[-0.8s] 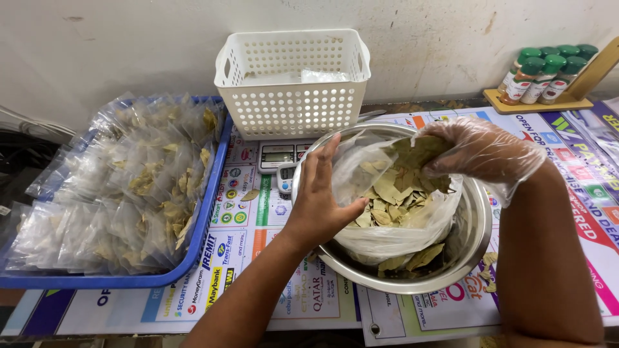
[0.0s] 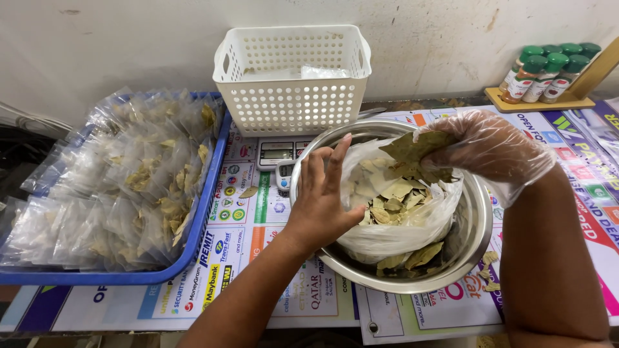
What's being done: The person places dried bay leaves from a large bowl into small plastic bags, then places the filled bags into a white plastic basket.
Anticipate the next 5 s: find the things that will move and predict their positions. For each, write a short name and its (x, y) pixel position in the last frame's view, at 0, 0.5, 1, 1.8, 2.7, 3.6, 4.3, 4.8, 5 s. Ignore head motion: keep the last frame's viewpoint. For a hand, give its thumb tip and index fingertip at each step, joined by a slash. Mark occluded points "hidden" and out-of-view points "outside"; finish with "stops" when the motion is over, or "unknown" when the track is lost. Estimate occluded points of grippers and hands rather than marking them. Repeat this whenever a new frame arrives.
small clear plastic bag: (362, 176) (368, 174) (373, 176) (368, 172) (350, 166) (349, 167) (367, 174) stops
bunch of dried bay leaves: (418, 157) (404, 165) (404, 169) (368, 178) hidden hidden hidden hidden hidden
broad dried bay leaf: hidden hidden hidden hidden (388, 202) (392, 198) (417, 160) (395, 166) (379, 167)
left hand: (360, 207)/(348, 139) (359, 209)/(360, 145) (363, 208)/(359, 143) (362, 213)/(352, 139) (358, 203)/(335, 133) (358, 203)/(335, 134) (359, 212)/(356, 145) (359, 213)/(365, 151) (357, 213)/(359, 145)
right hand: (426, 171)/(406, 151) (414, 177)/(399, 157) (413, 181)/(402, 167) (405, 147)/(395, 138) (401, 211)/(377, 196) (406, 209)/(387, 199) (430, 172)/(413, 160) (402, 172)/(395, 159) (393, 162)/(381, 159)

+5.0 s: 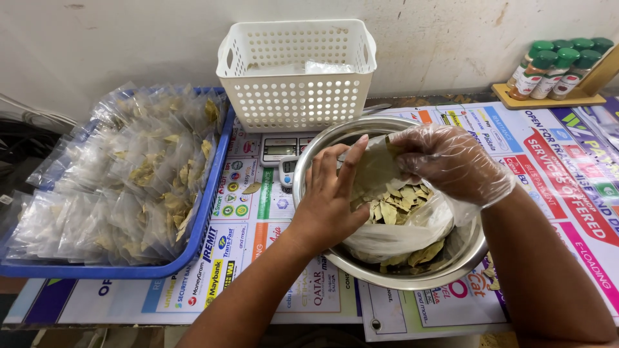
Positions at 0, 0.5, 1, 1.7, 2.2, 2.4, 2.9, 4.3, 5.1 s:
small clear plastic bag: (375, 169) (374, 171) (372, 172) (342, 156) (345, 159) (350, 162) (371, 172) (384, 158) (380, 174)
narrow dried bay leaf: hidden hidden hidden hidden hidden (408, 193) (421, 138) hidden hidden
left hand: (361, 209)/(363, 140) (360, 209)/(364, 138) (367, 207)/(360, 138) (359, 188)/(304, 116) (363, 190)/(312, 116) (366, 196)/(322, 119) (369, 210)/(357, 136) (355, 179)/(365, 162) (365, 190)/(369, 171)
right hand: (398, 158)/(386, 155) (393, 161)/(386, 164) (408, 171)/(374, 138) (403, 199)/(374, 176) (411, 221)/(393, 211) (417, 199)/(402, 199) (422, 156)/(419, 137) (411, 164)/(411, 149) (415, 164)/(400, 164)

